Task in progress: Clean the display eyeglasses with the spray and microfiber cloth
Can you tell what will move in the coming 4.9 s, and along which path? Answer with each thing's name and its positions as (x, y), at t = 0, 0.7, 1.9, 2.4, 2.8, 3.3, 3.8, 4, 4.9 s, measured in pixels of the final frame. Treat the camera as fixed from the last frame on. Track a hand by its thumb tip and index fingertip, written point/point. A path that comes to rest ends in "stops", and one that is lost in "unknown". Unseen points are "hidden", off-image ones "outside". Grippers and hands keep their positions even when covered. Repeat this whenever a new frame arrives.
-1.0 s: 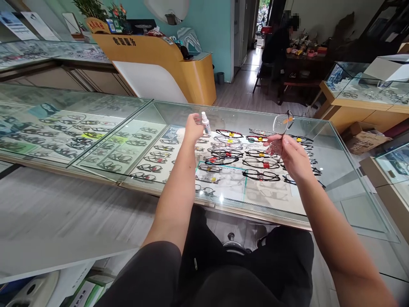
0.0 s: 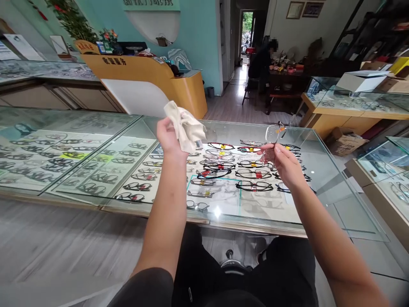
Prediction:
cream microfiber cloth: (186, 128) (255, 150) (253, 152) (254, 153) (252, 154) (253, 154) (248, 156) stops
clear-framed eyeglasses with orange tag: (272, 142) (261, 151) (256, 156) (255, 156) (255, 156) (257, 156) (256, 156) (256, 157) (254, 160)
left hand: (171, 115)/(182, 119) (249, 144)/(247, 151) (254, 151)/(250, 152) (257, 155)/(252, 156) (260, 158)/(254, 155) (255, 155)/(254, 155) (252, 149)/(248, 158) (257, 160)/(253, 156) (252, 146)/(248, 159)
right hand: (274, 147)/(262, 149) (267, 155)/(256, 163) (259, 161)/(251, 173) (258, 163)/(252, 175) (255, 164)/(249, 175) (261, 160)/(253, 171) (259, 161)/(250, 173) (259, 163)/(250, 173) (256, 165)/(245, 175)

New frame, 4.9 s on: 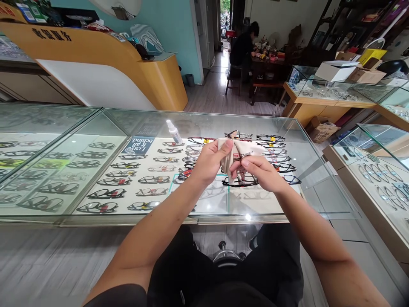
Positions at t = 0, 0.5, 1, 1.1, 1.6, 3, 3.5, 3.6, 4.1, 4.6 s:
cream microfiber cloth: (231, 153) (235, 154) (230, 154) (226, 160) (232, 193) (236, 168) stops
clear-framed eyeglasses with orange tag: (239, 155) (238, 156) (259, 139) (283, 116) (232, 164) (239, 143) (240, 142) (240, 142) (244, 140) (245, 139)
left hand: (235, 140)/(233, 155) (238, 143)/(234, 153) (223, 133)/(228, 147) (223, 139)/(226, 154) (235, 179)/(218, 177) (243, 153)/(241, 151) (244, 159)/(243, 153) (245, 156)/(240, 155) (246, 156)/(243, 152) (243, 145)/(235, 155)
right hand: (241, 161)/(230, 173) (239, 162)/(230, 175) (261, 164)/(249, 168) (261, 167)/(254, 167) (251, 171)/(245, 176) (239, 143)/(234, 148) (243, 141)/(238, 146) (241, 142)/(237, 146) (246, 139)/(241, 144) (246, 139)/(242, 142)

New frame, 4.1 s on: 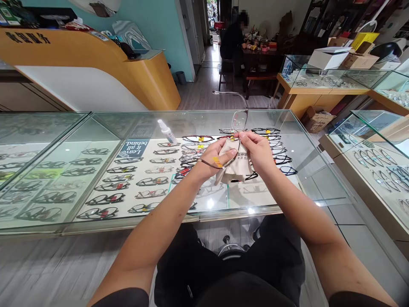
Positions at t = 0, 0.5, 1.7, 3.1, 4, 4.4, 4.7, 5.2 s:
cream microfiber cloth: (233, 161) (231, 162) (223, 176) (224, 157) (223, 151) stops
clear-framed eyeglasses with orange tag: (238, 135) (238, 134) (239, 157) (229, 134) (231, 133) stops
left hand: (240, 151)/(238, 147) (236, 140)/(230, 150) (225, 152)/(223, 167) (233, 143)/(232, 149) (231, 141)/(229, 146) (232, 141)/(229, 146) (230, 139)/(228, 146) (236, 152)/(231, 145)
right hand: (238, 133)/(235, 139) (238, 133)/(235, 137) (245, 160)/(255, 161) (228, 141)/(229, 145) (231, 135)/(230, 140) (231, 136)/(231, 140) (231, 136)/(232, 139) (233, 134)/(232, 138)

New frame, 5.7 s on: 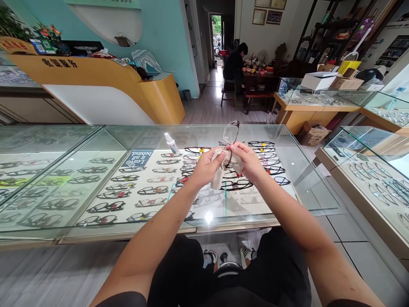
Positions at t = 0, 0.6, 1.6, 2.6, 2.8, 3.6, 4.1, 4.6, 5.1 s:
cream microfiber cloth: (222, 165) (223, 166) (223, 164) (226, 164) (223, 162) (223, 165) (221, 158) (216, 178) (211, 169)
clear-framed eyeglasses with orange tag: (229, 145) (229, 145) (229, 145) (235, 142) (232, 143) (229, 146) (260, 130) (227, 178) (224, 167)
left hand: (229, 153)/(227, 156) (228, 152)/(230, 155) (235, 163)/(230, 156) (233, 158)/(232, 156) (232, 157)/(230, 154) (232, 156)/(229, 153) (218, 140)/(220, 150) (225, 158)/(224, 170) (219, 155)/(219, 163)
right hand: (230, 145)/(230, 150) (231, 146)/(231, 150) (231, 147)/(229, 149) (235, 143)/(236, 145) (233, 144)/(233, 146) (229, 148)/(230, 151) (257, 133)/(255, 134) (235, 181)/(225, 183) (235, 167)/(230, 167)

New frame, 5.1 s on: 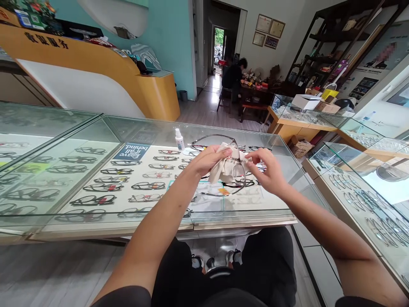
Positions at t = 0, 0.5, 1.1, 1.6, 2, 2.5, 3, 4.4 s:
cream microfiber cloth: (225, 164) (226, 164) (228, 163) (228, 159) (230, 158) (231, 157) (228, 161) (226, 154)
clear-framed eyeglasses with orange tag: (236, 162) (235, 155) (243, 162) (238, 160) (236, 160) (239, 159) (237, 160) (244, 153)
right hand: (247, 163)/(242, 163) (234, 151)/(234, 156) (242, 159)/(243, 163) (238, 157)/(237, 162) (236, 156)/(234, 161) (238, 155)/(237, 161) (238, 156)/(236, 162) (247, 149)/(244, 155)

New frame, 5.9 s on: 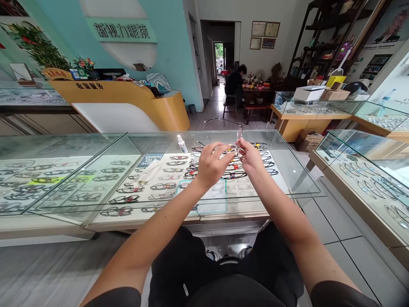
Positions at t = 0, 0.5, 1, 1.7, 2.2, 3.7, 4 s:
clear-framed eyeglasses with orange tag: (238, 143) (232, 147) (222, 149) (224, 87) (222, 93) stops
left hand: (232, 157)/(236, 155) (210, 140)/(209, 141) (203, 138)/(200, 139) (200, 93)/(196, 81) (213, 101)/(198, 85) (215, 103)/(199, 90) (214, 102)/(201, 91)
right hand: (239, 135)/(238, 141) (262, 154)/(258, 151) (244, 148)/(240, 151) (255, 86)/(250, 77) (248, 97)/(245, 89) (234, 102)/(239, 90) (234, 102)/(241, 90)

